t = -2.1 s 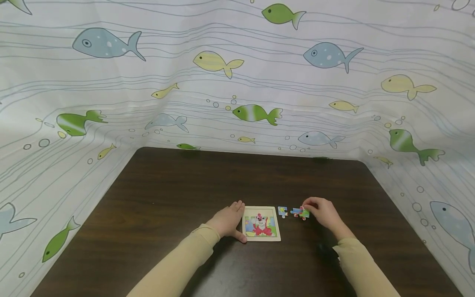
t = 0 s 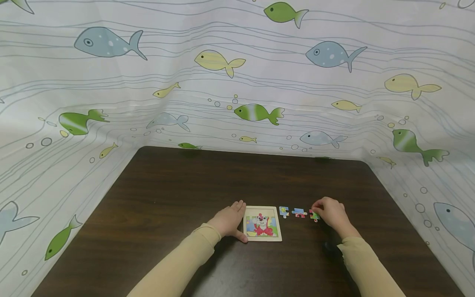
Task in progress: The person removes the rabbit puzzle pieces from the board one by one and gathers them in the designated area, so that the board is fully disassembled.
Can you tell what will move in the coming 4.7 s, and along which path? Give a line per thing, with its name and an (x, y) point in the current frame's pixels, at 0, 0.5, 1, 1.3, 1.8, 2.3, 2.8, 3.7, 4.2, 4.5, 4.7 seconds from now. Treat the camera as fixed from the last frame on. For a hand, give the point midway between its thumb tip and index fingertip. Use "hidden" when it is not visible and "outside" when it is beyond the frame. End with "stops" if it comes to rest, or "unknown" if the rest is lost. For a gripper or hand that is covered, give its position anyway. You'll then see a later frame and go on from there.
right hand: (310, 213) (311, 213) (311, 213) (309, 211) (296, 207) (280, 208) (264, 211) (247, 221) (246, 223) stops

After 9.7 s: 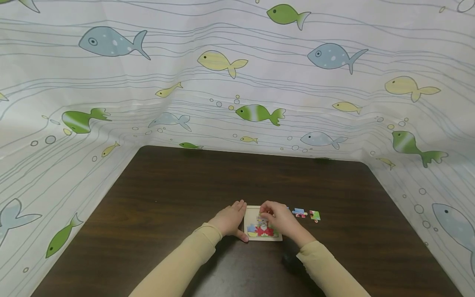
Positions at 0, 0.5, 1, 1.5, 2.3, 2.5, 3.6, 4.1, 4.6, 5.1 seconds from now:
pale green and white puzzle piece: (263, 221) (275, 223) (284, 223) (288, 226) (288, 226) (288, 227) (287, 228) hidden hidden hidden
right hand: (257, 217) (270, 218) (278, 220) (283, 224) (283, 225) (283, 225) (276, 221) (262, 222) (254, 221) (256, 222)

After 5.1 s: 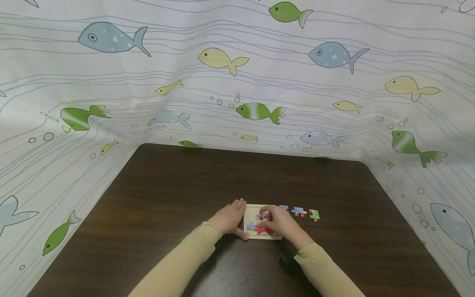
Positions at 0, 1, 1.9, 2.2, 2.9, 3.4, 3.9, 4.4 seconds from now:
right hand: (256, 221) (256, 220) (256, 219) (257, 219) (258, 215) (259, 215) (262, 215) (267, 216)

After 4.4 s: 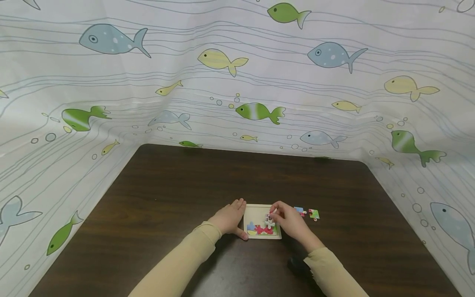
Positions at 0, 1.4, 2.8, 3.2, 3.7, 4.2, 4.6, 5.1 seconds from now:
rabbit face center puzzle piece: (270, 221) (293, 225) (302, 228) stops
right hand: (267, 217) (291, 219) (300, 223) (299, 224) (299, 224) (298, 224) (296, 221) (288, 222)

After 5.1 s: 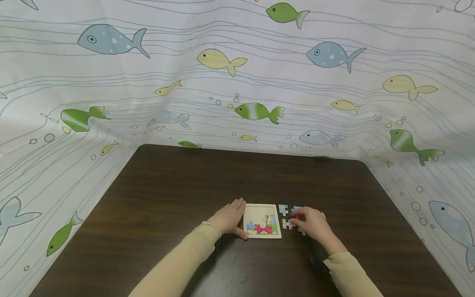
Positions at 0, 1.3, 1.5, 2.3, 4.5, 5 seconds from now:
right hand: (287, 221) (270, 221) (268, 221) (265, 224) (267, 220) (269, 216)

